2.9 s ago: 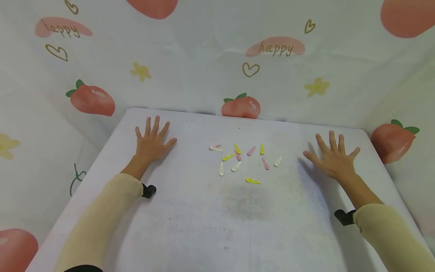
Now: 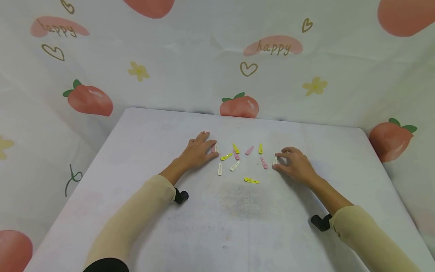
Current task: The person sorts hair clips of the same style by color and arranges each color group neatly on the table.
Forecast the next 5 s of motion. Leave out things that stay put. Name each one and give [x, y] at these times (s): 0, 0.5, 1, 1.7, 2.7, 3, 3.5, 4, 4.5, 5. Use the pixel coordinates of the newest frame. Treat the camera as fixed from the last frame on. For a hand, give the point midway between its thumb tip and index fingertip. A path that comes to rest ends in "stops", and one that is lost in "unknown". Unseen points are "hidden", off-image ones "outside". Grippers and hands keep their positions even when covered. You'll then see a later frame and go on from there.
white hair clip: [217, 149] [215, 147] [184, 149] [164, 148] stops
white hair clip: [220, 169] [220, 169] [220, 169] [220, 169] [220, 169] [220, 169] [220, 168] [215, 167] [192, 155] [172, 147]
left hand: [215, 148] [212, 148] [182, 150] [160, 149] [196, 157] [213, 167] [220, 170] [215, 169] [190, 156] [169, 149]

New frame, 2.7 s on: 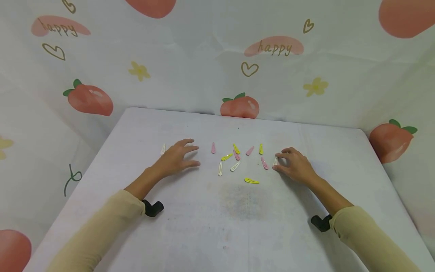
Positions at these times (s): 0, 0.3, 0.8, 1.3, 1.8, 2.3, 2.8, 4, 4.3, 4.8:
white hair clip: [220, 169] [220, 169] [221, 169] [216, 167] [193, 155] [172, 147] [171, 149] stops
left hand: [196, 157] [214, 167] [220, 170] [215, 169] [191, 156] [170, 149] [168, 150] [217, 157] [226, 164] [231, 167]

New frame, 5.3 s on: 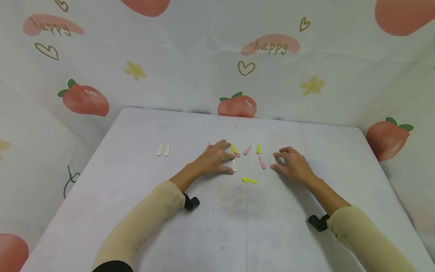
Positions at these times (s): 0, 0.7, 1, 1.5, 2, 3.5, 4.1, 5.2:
white hair clip: [234, 165] [211, 157] [185, 152] [172, 151] stops
white hair clip: [273, 160] [273, 160] [273, 160] [273, 160] [270, 157] [180, 151] stops
left hand: [233, 166] [209, 158] [183, 153] [170, 151] stops
right hand: [273, 161] [273, 161] [273, 161] [273, 161] [269, 159] [176, 153] [176, 152] [254, 159]

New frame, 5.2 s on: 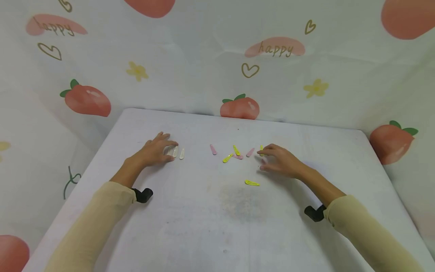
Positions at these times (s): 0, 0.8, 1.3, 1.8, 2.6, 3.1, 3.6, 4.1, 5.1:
pink hair clip: [213, 150] [213, 150] [213, 150] [213, 151] [211, 151] [183, 156] [161, 167] stops
left hand: [172, 152] [173, 153] [201, 149] [211, 151] [210, 151] [181, 157] [157, 169] [154, 168] [214, 163]

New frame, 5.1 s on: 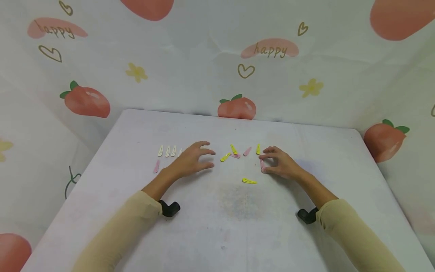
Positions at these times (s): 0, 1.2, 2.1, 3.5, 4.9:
pink hair clip: [235, 156] [235, 157] [235, 156] [164, 164] [164, 166]
left hand: [212, 162] [232, 156] [233, 157] [162, 166] [227, 156]

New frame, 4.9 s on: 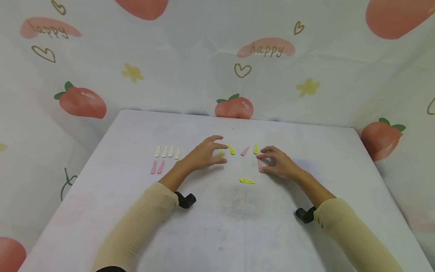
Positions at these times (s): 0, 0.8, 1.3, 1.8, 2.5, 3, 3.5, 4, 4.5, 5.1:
pink hair clip: [245, 151] [245, 151] [245, 150] [239, 149] [191, 160] [173, 165] [168, 167] stops
pink hair clip: [260, 165] [260, 165] [260, 165] [260, 164] [260, 165] [260, 165] [260, 164] [233, 165] [190, 167] [176, 168]
left hand: [224, 156] [241, 156] [245, 150] [239, 150] [191, 160] [170, 166] [165, 167] stops

